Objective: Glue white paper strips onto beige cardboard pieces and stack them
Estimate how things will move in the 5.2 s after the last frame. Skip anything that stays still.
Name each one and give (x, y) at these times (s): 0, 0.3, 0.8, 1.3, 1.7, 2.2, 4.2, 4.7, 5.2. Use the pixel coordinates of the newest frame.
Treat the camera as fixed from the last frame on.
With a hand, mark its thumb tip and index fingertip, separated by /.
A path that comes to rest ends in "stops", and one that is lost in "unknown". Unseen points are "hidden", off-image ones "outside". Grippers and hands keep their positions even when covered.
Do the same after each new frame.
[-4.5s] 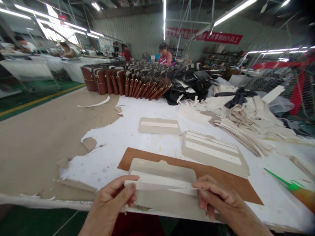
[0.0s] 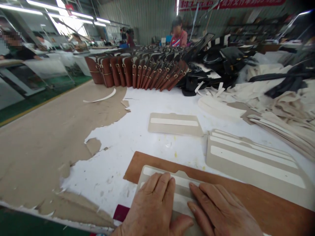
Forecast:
beige cardboard piece: (176, 205) (176, 205) (181, 208) (219, 210) (264, 175) (269, 188) stops
white paper strip: (178, 181) (181, 182) (183, 183) (218, 176) (258, 156) hidden (257, 161) stops
beige cardboard piece: (175, 124) (175, 124) (175, 124) (175, 124) (175, 124) (174, 123) hidden (170, 205) (176, 214)
glue bottle with green nozzle: (314, 197) (314, 197) (314, 197) (314, 197) (314, 197) (314, 197) (314, 197) hidden (203, 190)
left hand: (192, 222)/(175, 183) (186, 210)/(169, 178) (150, 203)/(144, 173) unknown
right hand: (192, 204)/(190, 188) (209, 204)/(204, 191) (229, 226)/(226, 202) (293, 228)/(291, 201) (306, 180)/(305, 171) (197, 131)/(196, 126) outside unknown

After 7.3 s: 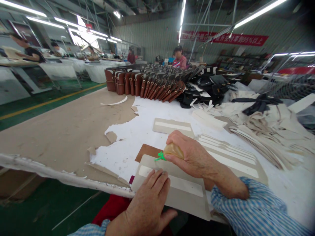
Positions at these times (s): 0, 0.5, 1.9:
glue bottle with green nozzle: (173, 151) (163, 148) (211, 160)
right hand: (167, 155)/(167, 149) (157, 151)/(158, 144) (205, 161)/(206, 155)

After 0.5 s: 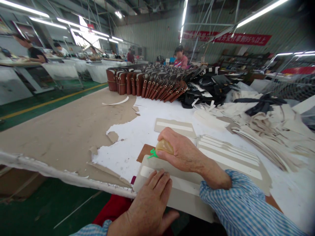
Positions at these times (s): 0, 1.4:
glue bottle with green nozzle: (165, 148) (214, 160)
left hand: (179, 216)/(173, 183) (173, 210)/(173, 181)
right hand: (159, 151)/(160, 145) (207, 162)/(208, 156)

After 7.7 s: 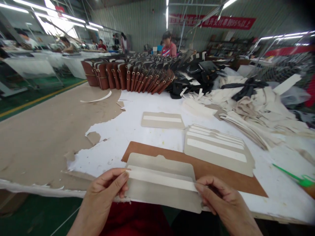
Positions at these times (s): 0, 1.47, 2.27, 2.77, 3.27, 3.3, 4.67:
white paper strip: (161, 180) (164, 167) (164, 167) (159, 167) (158, 167) stops
left hand: (130, 171)/(129, 174) (130, 160)/(131, 152) (131, 160)/(133, 155) (132, 158)/(134, 159) (131, 157)/(132, 160) (130, 157)/(132, 159) (157, 181)/(156, 166)

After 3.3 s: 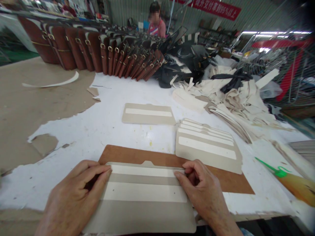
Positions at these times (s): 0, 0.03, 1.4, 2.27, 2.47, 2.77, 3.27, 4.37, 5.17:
beige cardboard piece: (144, 196) (144, 196) (144, 196) (151, 201) (146, 199) (141, 197) (172, 184) (209, 156) (209, 156)
white paper strip: (145, 172) (145, 172) (145, 171) (151, 175) (147, 174) (142, 173) (173, 158) (206, 142) (206, 142)
beige cardboard piece: (148, 114) (148, 114) (148, 114) (148, 114) (148, 114) (148, 114) (148, 114) (146, 115) (146, 191)
left hand: (106, 171)/(109, 171) (105, 171)/(109, 171) (143, 198)/(142, 178) (139, 196)/(133, 180) (117, 199)/(114, 177) (104, 193)/(97, 167) unknown
right hand: (179, 172)/(183, 173) (178, 172)/(183, 175) (152, 184)/(148, 177) (197, 188)/(190, 179) (189, 200)/(186, 182) (179, 189)/(184, 171) (224, 182)/(223, 160) (163, 117)/(165, 114) (192, 180)/(192, 164)

